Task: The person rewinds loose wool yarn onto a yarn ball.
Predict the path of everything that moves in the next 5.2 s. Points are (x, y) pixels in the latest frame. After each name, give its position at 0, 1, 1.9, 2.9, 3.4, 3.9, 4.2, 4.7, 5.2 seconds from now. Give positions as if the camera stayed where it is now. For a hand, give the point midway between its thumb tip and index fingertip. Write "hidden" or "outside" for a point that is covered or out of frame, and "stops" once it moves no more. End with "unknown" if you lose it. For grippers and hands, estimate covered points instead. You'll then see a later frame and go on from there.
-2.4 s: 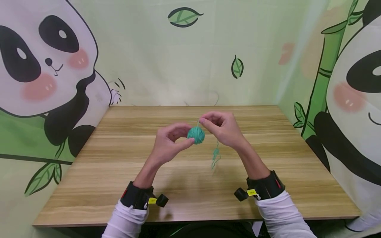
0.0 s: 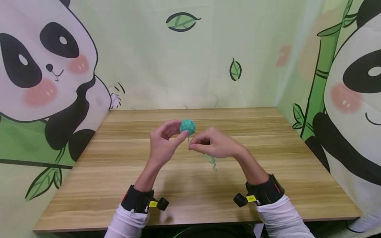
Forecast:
teal yarn ball: (188, 128) (190, 129) (196, 137) (192, 133) (188, 128) (188, 128) (189, 129) (189, 129) (191, 132)
left hand: (183, 128) (186, 129) (190, 136) (186, 132) (183, 128) (183, 128) (184, 129) (185, 130) (187, 132)
right hand: (190, 148) (191, 141) (195, 127) (195, 138) (189, 145) (190, 144) (191, 142) (192, 137) (195, 131)

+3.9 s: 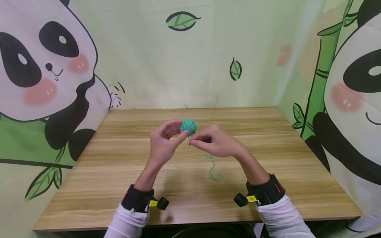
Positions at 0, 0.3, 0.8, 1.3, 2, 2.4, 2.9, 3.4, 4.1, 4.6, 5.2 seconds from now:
teal yarn ball: (188, 128) (189, 128) (189, 129) (191, 132) (195, 137) (196, 138) (195, 137) (191, 130) (186, 126) (187, 126) (191, 131)
left hand: (183, 127) (184, 128) (185, 129) (187, 131) (189, 136) (189, 136) (188, 135) (185, 130) (182, 126) (183, 126) (187, 131)
right hand: (190, 143) (191, 141) (192, 137) (195, 130) (197, 126) (196, 128) (195, 130) (193, 138) (189, 143) (189, 141) (194, 130)

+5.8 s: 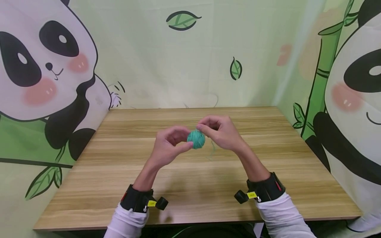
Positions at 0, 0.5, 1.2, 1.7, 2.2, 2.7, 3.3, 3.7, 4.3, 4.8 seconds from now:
teal yarn ball: (196, 139) (196, 139) (191, 130) (189, 126) (189, 127) (190, 129) (197, 140) (197, 140) (193, 133) (188, 127)
left hand: (190, 137) (189, 137) (185, 130) (183, 127) (184, 127) (185, 130) (190, 138) (190, 138) (186, 132) (182, 127)
right hand: (195, 128) (194, 131) (191, 140) (189, 142) (191, 136) (196, 130) (198, 127) (196, 128) (193, 132) (190, 136)

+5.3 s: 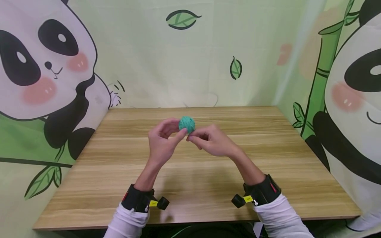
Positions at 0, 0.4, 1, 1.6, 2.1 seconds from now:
teal yarn ball: (187, 125) (189, 126) (192, 130) (194, 133) (196, 137)
left hand: (182, 126) (184, 127) (188, 131) (190, 132) (191, 135)
right hand: (188, 140) (189, 137) (192, 130) (193, 127) (195, 132)

